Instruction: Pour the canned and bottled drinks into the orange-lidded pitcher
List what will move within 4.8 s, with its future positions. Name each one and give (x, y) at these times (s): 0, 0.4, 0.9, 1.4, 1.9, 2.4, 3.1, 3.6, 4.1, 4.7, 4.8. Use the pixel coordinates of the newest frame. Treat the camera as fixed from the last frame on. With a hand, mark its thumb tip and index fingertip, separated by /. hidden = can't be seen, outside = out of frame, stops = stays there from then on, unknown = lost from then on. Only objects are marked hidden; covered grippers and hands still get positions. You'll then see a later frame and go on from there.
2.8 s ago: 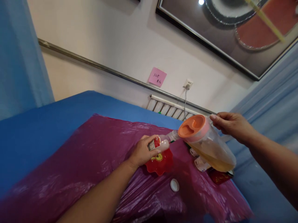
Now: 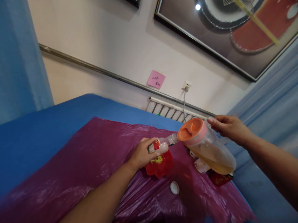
clear pitcher with orange lid: (207, 146) (208, 147) (207, 146) (199, 146) (198, 145) (200, 148) stops
clear plastic bottle with red and green label: (158, 146) (159, 146) (159, 146) (160, 145) (160, 143) (160, 141) (160, 140) (159, 141) stops
white bottle cap: (175, 188) (175, 188) (175, 188) (175, 188) (175, 188) (175, 188) (175, 188) (175, 188) (174, 186) (180, 180) (180, 178)
left hand: (158, 154)/(158, 139) (158, 154)/(159, 140) (159, 154)/(159, 140) (159, 153)/(158, 138) (160, 150)/(155, 136) (161, 147)/(154, 134) (162, 146)/(154, 134) (161, 146)/(153, 134) stops
right hand: (206, 119)/(213, 129) (207, 120)/(214, 130) (208, 120)/(213, 129) (215, 126)/(217, 137) (217, 141)/(216, 152) (218, 152)/(212, 158) (218, 175)/(215, 175) (191, 176)/(188, 168) (175, 193)/(171, 177) (179, 184)/(180, 179) (179, 181)/(181, 176)

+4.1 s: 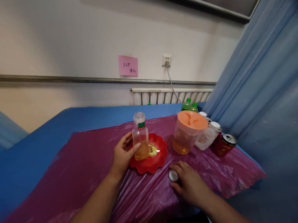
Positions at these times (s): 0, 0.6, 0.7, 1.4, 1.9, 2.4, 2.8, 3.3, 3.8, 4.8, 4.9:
clear plastic bottle with red and green label: (140, 138) (141, 138) (141, 139) (145, 146) (145, 148) stops
white bottle cap: (173, 175) (174, 172) (173, 170) (154, 125) (155, 126) (157, 127) (153, 125) (153, 126) (154, 125) (157, 127) (156, 127)
left hand: (140, 143)/(133, 133) (141, 145)/(133, 133) (141, 145)/(133, 133) (144, 153)/(141, 138) (143, 155)/(142, 139) (145, 153)/(141, 137) (144, 154)/(141, 138) stops
right hand: (174, 183)/(168, 168) (171, 178)/(172, 172) (170, 176)/(172, 169) (151, 126)/(152, 121) (153, 129)/(150, 122) (146, 129)/(155, 123) (152, 125)/(152, 119) (150, 128)/(152, 121) (154, 126)/(152, 119) (153, 131)/(154, 120) (153, 132)/(153, 121)

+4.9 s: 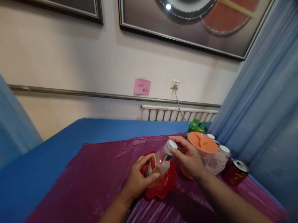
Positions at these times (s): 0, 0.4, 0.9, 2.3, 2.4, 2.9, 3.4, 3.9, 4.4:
clear plastic bottle with red and green label: (159, 166) (158, 165) (159, 167) (162, 166) (162, 166) (160, 161) (198, 183) (239, 172) (234, 172)
white bottle cap: (173, 145) (174, 146) (175, 149) (172, 145) (170, 145) (161, 137) (209, 155) (253, 154) (244, 155)
left hand: (158, 174)/(155, 155) (158, 173)/(156, 155) (160, 175)/(157, 156) (161, 174)/(157, 155) (161, 173)/(157, 154) (159, 170)/(152, 151) (158, 167)/(157, 152) (158, 161)/(154, 152) (157, 160)/(153, 152)
right hand: (171, 150)/(171, 139) (170, 151)/(172, 141) (171, 154)/(174, 139) (176, 145)/(176, 140) (174, 144)/(175, 140) (159, 170)/(164, 149) (198, 196)/(203, 173) (237, 173)/(247, 169) (229, 174)/(242, 171)

